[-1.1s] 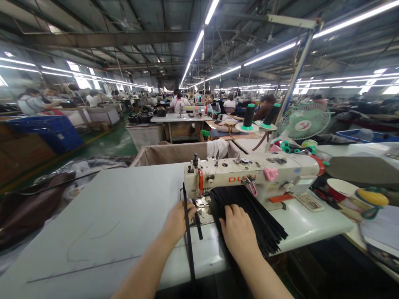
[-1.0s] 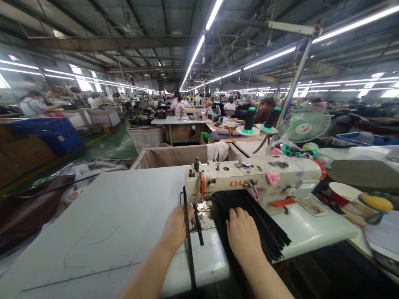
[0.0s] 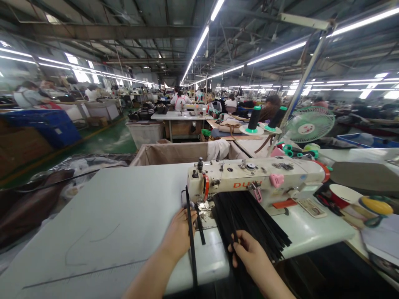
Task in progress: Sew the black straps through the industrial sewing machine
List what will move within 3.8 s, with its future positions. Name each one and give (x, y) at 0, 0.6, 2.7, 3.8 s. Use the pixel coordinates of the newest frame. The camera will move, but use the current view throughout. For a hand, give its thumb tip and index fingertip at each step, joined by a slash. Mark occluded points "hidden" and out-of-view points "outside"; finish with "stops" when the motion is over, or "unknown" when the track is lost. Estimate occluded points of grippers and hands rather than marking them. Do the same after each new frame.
small bunch of black straps: (236, 237) (232, 253) (213, 252) (213, 254)
right hand: (232, 239)/(231, 239) (223, 254)/(227, 263) (210, 259)/(210, 248) (207, 257)/(209, 249)

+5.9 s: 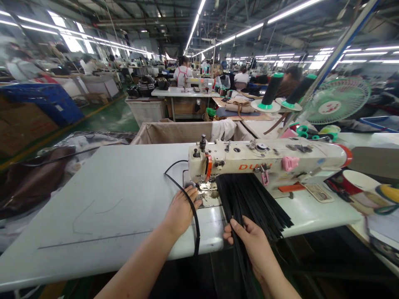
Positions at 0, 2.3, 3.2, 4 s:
bunch of black straps: (234, 224) (219, 226) (220, 238) (221, 236)
right hand: (230, 217)/(230, 222) (205, 224)/(211, 227) (220, 245)/(212, 251) (218, 245)/(214, 246)

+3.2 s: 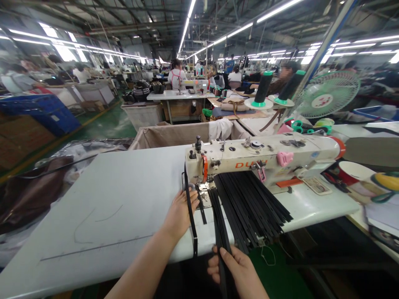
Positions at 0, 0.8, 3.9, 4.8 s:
bunch of black straps: (221, 237) (222, 235) (220, 228) (224, 236)
right hand: (221, 244)/(214, 250) (220, 244)/(216, 246) (207, 237)/(213, 241) (220, 244)/(218, 244)

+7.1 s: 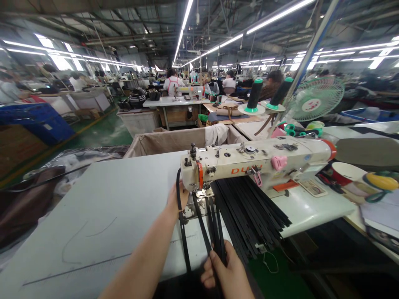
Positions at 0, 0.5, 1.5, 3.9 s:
long black strap: hidden (188, 223) (189, 223) (180, 227)
right hand: (211, 245)/(214, 246) (214, 249)/(213, 253) (218, 257)/(215, 262) (205, 241)/(211, 238)

